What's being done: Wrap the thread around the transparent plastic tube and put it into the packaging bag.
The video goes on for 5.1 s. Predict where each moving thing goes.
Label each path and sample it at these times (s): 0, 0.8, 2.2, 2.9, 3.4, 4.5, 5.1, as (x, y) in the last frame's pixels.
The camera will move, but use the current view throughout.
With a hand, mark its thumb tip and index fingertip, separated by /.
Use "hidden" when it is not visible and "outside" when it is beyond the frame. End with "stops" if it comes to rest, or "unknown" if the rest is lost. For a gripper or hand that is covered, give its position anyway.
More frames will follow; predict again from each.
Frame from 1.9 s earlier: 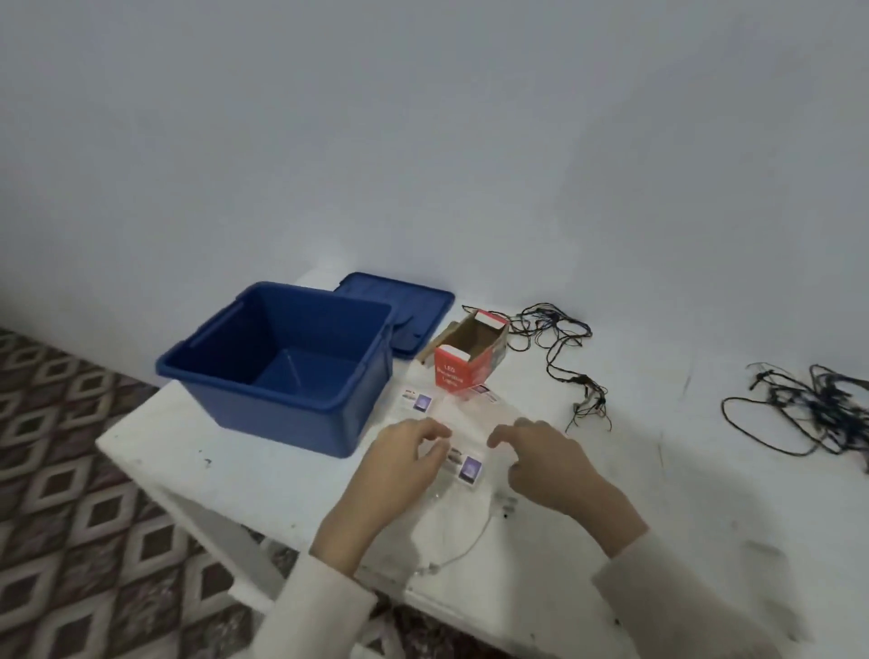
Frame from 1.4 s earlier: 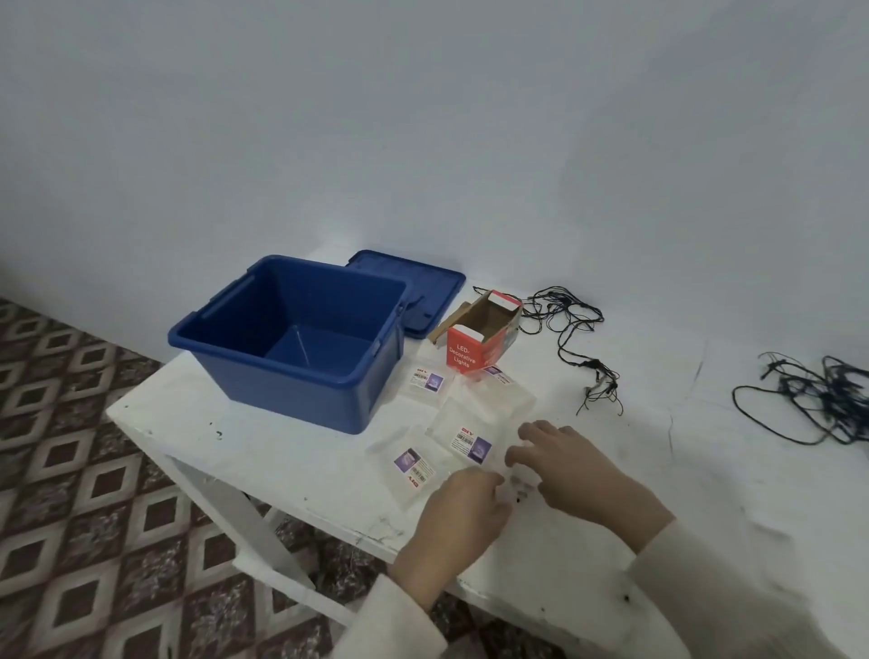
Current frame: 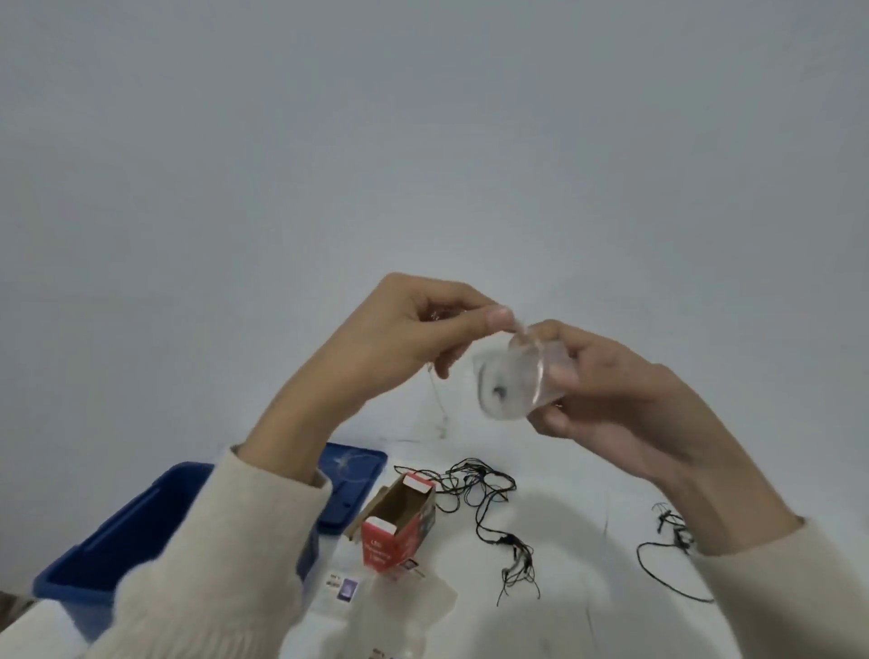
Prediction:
transparent plastic tube with thread: (523, 378) (606, 235) (723, 268) (753, 295) (776, 302) (813, 289) (780, 335)
left hand: (511, 313)/(519, 331) (584, 260)/(606, 280) (650, 346)/(662, 344) (703, 311)/(728, 331) (707, 361)/(719, 380) (728, 356)/(735, 368) (713, 331)/(730, 346)
right hand: (541, 388)/(512, 355) (604, 250)/(591, 218) (712, 280)/(723, 261) (749, 306)/(728, 299) (759, 317)/(762, 292) (779, 300)/(791, 285) (780, 364)/(755, 338)

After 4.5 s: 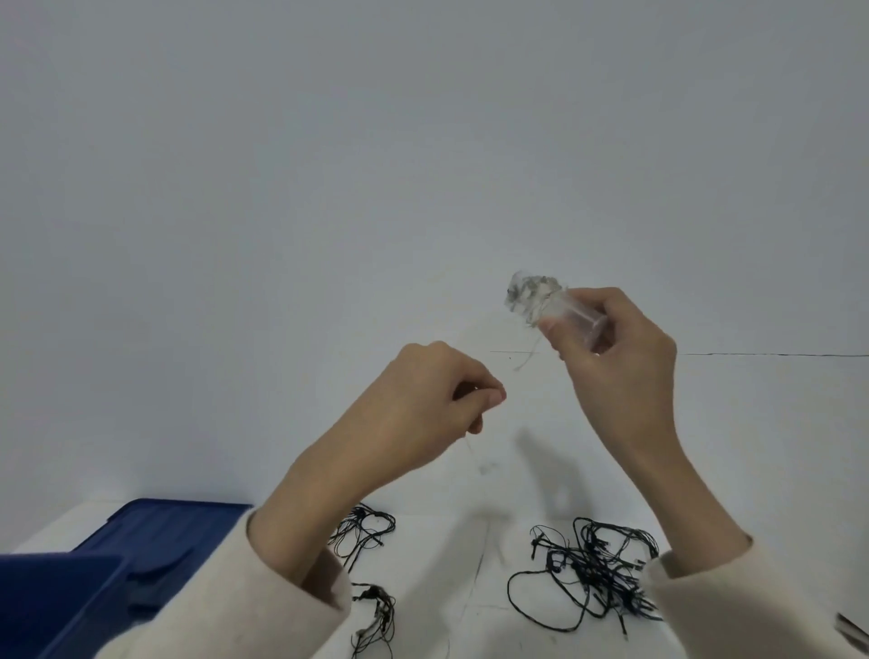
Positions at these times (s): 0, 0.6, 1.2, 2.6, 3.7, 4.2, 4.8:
transparent plastic tube with thread: (555, 308) (511, 359) (535, 334) (515, 434) (231, 648) outside (336, 517)
clear packaging bag with purple label: hidden hidden hidden hidden outside outside (262, 569)
left hand: (497, 382)/(510, 393) (481, 356)/(490, 371) (482, 395)/(500, 390) (503, 395)/(504, 403) (208, 602)/(211, 591) outside (314, 598)/(295, 478)
right hand: (547, 320)/(556, 304) (517, 390)/(499, 363) (537, 348)/(538, 321) (519, 445)/(503, 426) (238, 643)/(232, 645) outside (351, 518)/(331, 509)

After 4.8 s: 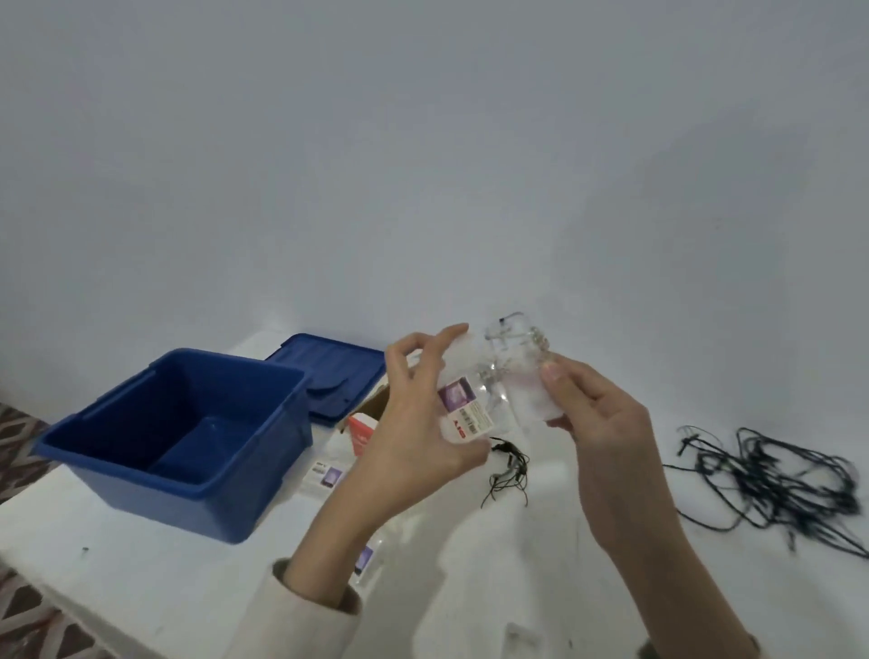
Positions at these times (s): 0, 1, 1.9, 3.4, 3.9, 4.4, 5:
transparent plastic tube with thread: (525, 367) (691, 378) (629, 378) (631, 393) (655, 386) (642, 383) (651, 394)
clear packaging bag with purple label: (468, 398) (650, 385) (649, 389) (664, 406) (677, 399) (661, 393) (664, 402)
left hand: (491, 438)/(478, 320) (627, 301)/(633, 281) (601, 312)/(621, 317) (620, 320)/(648, 341) (637, 305)/(637, 307) (622, 303)/(624, 301) (613, 317)/(625, 318)
right hand: (543, 370)/(519, 357) (710, 378)/(683, 373) (724, 381)/(722, 336) (725, 446)/(704, 412) (706, 411)/(720, 339) (724, 431)/(673, 360) (611, 467)/(678, 333)

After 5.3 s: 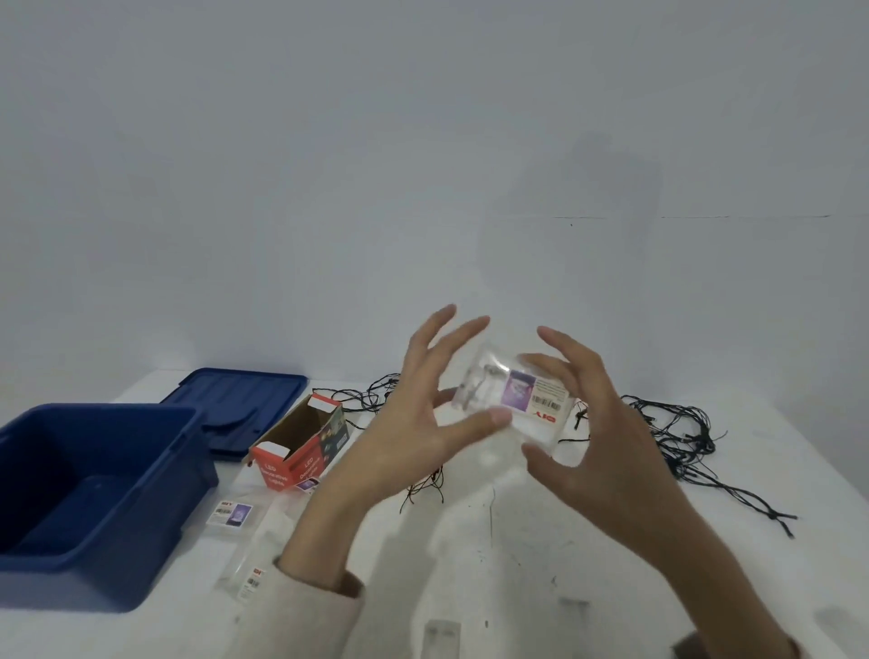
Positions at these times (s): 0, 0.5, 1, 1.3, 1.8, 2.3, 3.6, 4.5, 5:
transparent plastic tube with thread: (513, 395) (480, 421) (444, 437) (440, 455) (428, 516) (411, 537) stops
transparent plastic tube with thread: (440, 641) (440, 641) (440, 641) (440, 641) (440, 641) (440, 641) (362, 366) (445, 166) (512, 126)
clear packaging bag with purple label: (517, 397) (483, 419) (449, 432) (442, 452) (427, 515) (410, 534) stops
left hand: (515, 408)/(502, 317) (474, 454)/(469, 373) (447, 469)/(449, 394) (447, 489)/(451, 410) (431, 541)/(432, 484) (410, 560)/(419, 515) (393, 505)/(424, 508) (375, 318)/(432, 275) (379, 358)/(417, 321)
right hand: (514, 452)/(525, 334) (506, 457)/(498, 346) (474, 466)/(454, 365) (463, 481)/(430, 391) (461, 542)/(430, 480) (464, 633)/(410, 615) (335, 406)/(357, 380) (421, 197)/(455, 133) (515, 150)/(539, 87)

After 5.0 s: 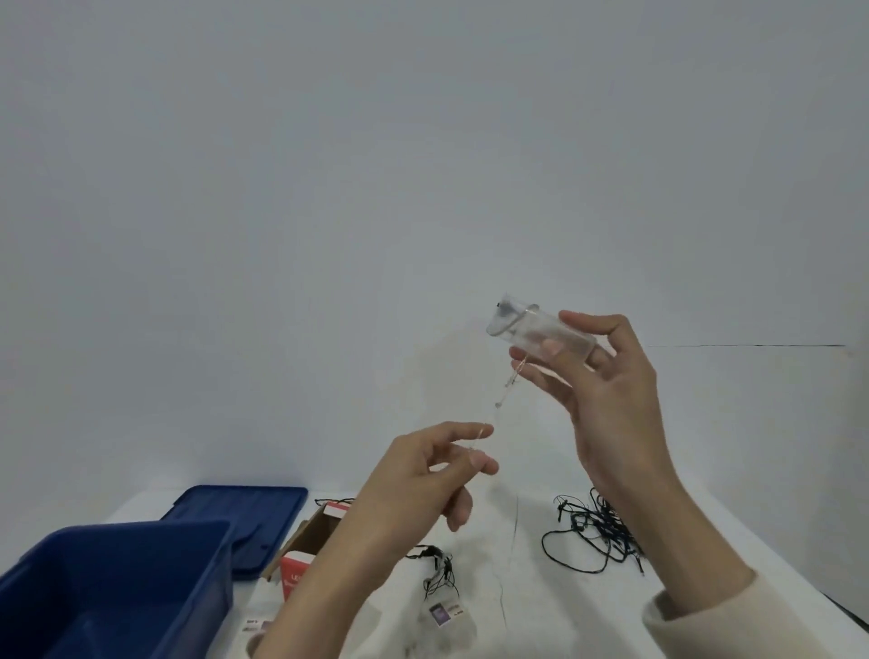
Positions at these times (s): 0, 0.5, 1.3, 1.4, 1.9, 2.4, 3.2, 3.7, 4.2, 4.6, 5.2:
transparent plastic tube with thread: (542, 332) (509, 442) (542, 392) (538, 399) (513, 432) (523, 408) (519, 475) (527, 442) (524, 451) (494, 523) (439, 558)
left hand: (478, 450)/(494, 428) (454, 375)/(473, 381) (525, 395)/(531, 411) (517, 381)/(531, 402) (497, 394)/(512, 408) (508, 417)/(525, 439) (513, 418)/(519, 425) (505, 466)/(520, 481) (499, 486)/(501, 499) (490, 510)/(486, 509) (445, 545)/(439, 523)
right hand: (547, 345)/(559, 324) (518, 460)/(516, 422) (536, 396)/(538, 376) (533, 404)/(533, 383) (521, 449)/(514, 419) (551, 401)/(513, 393) (521, 485)/(527, 468) (529, 459)/(545, 438) (525, 453)/(532, 444) (486, 532)/(485, 514) (434, 575)/(444, 555)

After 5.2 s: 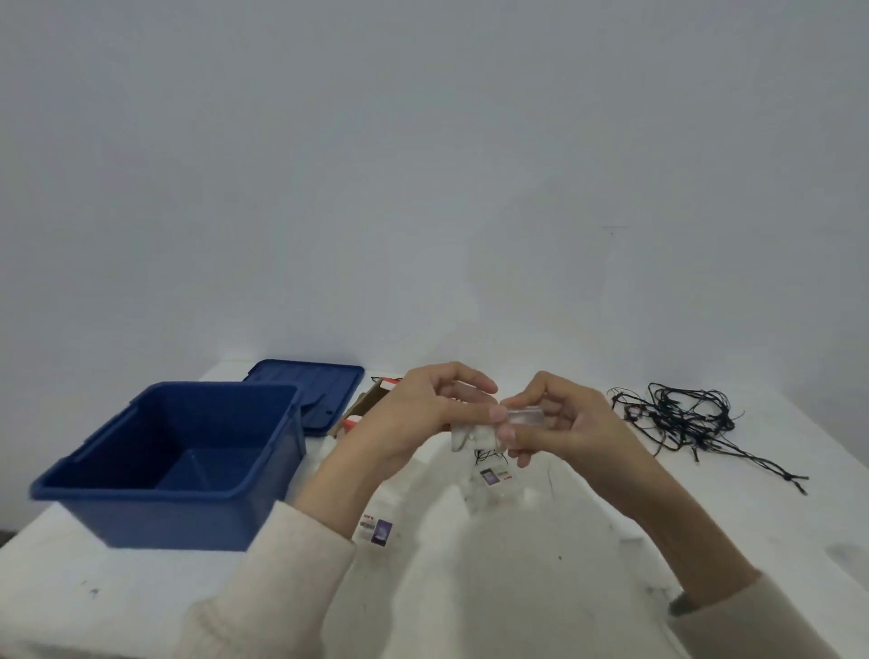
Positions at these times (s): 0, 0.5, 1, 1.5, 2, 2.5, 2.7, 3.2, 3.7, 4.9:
transparent plastic tube with thread: (500, 424) (441, 459) (455, 400) (479, 377) (492, 371) (496, 391) (502, 390) (501, 387) (492, 389) (434, 494)
clear packaging bag with purple label: (376, 524) (376, 524) (411, 419) (465, 390) (484, 377) (503, 381) (509, 387) (505, 383) (495, 382) (437, 492)
left hand: (508, 412)/(502, 391) (409, 531)/(346, 470) (439, 456)/(407, 379) (489, 429)/(463, 338) (500, 354)/(457, 325) (483, 351)/(499, 355) (487, 352)/(504, 359) (491, 347)/(484, 346) (484, 347)/(474, 345) (434, 512)/(432, 448)
right hand: (497, 436)/(508, 420) (438, 464)/(448, 459) (446, 402)/(457, 396) (481, 373)/(486, 377) (513, 384)/(513, 373) (537, 379)/(518, 382) (532, 384)/(544, 357) (537, 385)/(530, 376) (524, 406)/(499, 354) (437, 512)/(421, 456)

